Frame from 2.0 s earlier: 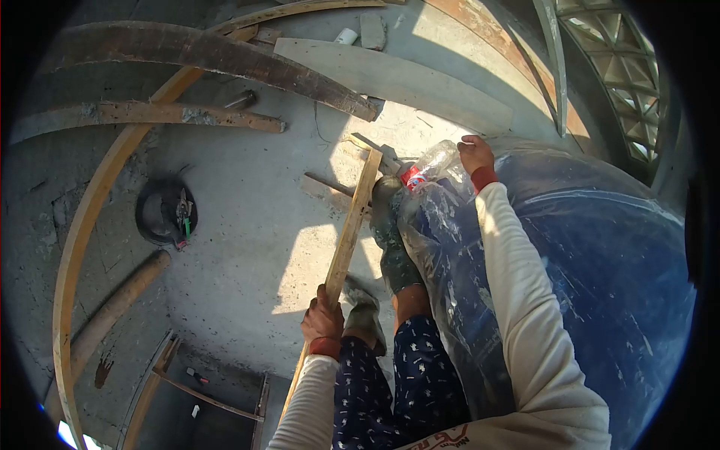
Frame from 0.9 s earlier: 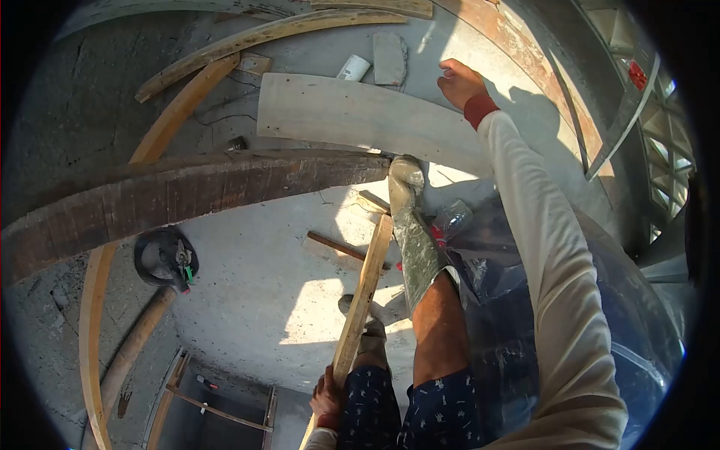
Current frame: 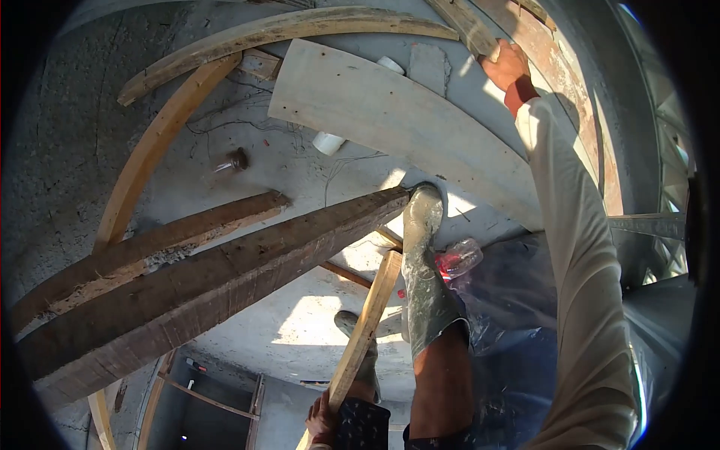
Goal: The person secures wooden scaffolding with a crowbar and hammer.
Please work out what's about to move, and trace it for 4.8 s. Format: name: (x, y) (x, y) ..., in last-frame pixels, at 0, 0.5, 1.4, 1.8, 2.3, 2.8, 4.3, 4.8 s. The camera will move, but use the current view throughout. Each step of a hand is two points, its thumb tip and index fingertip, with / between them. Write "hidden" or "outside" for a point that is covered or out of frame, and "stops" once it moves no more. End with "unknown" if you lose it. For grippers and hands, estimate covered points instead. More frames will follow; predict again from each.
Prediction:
long wooden beam: (360, 337) (356, 353) (313, 431) outside stops
short wooden block: (464, 22) (453, 287) outside outside outside outside hidden hidden
left hand: (333, 406)/(326, 392) (333, 409)/(322, 396) (332, 418)/(327, 411) outside outside outside/(344, 447) unknown
right hand: (479, 56)/(497, 41) (507, 254)/(478, 246) outside outside outside outside unknown

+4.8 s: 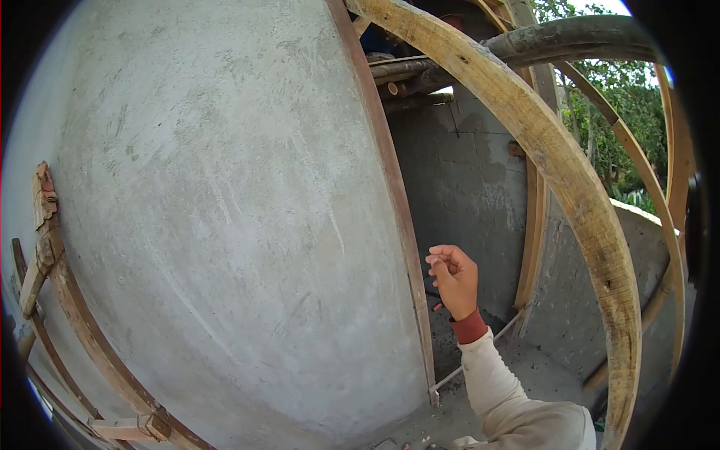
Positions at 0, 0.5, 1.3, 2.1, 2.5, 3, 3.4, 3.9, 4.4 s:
long wooden beam: (557, 157) (557, 157) (575, 221) (538, 255) (512, 257) (488, 299) (478, 308) (488, 295) (496, 278)

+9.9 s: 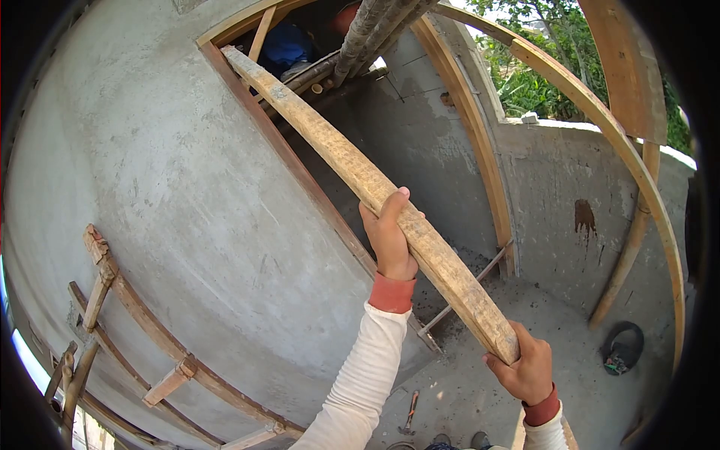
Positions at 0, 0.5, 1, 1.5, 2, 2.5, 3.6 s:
long wooden beam: (401, 217) (401, 215) (400, 216) (399, 216) (401, 215) (410, 206) (407, 210)
left hand: (400, 191)/(390, 194) (401, 190)/(389, 193) (400, 191)/(391, 195) (400, 192)/(391, 196) (400, 188)/(392, 193) (409, 178)/(397, 180) (308, 152)/(316, 144)

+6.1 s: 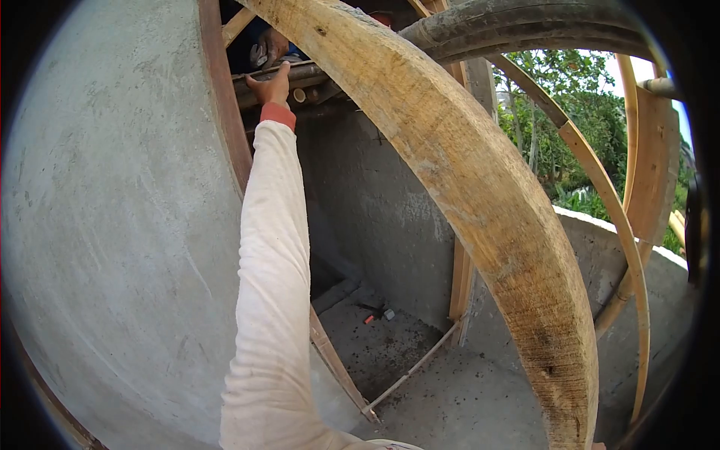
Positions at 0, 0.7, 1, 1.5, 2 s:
metal crowbar: hidden (328, 181) (396, 312) (455, 422) outside

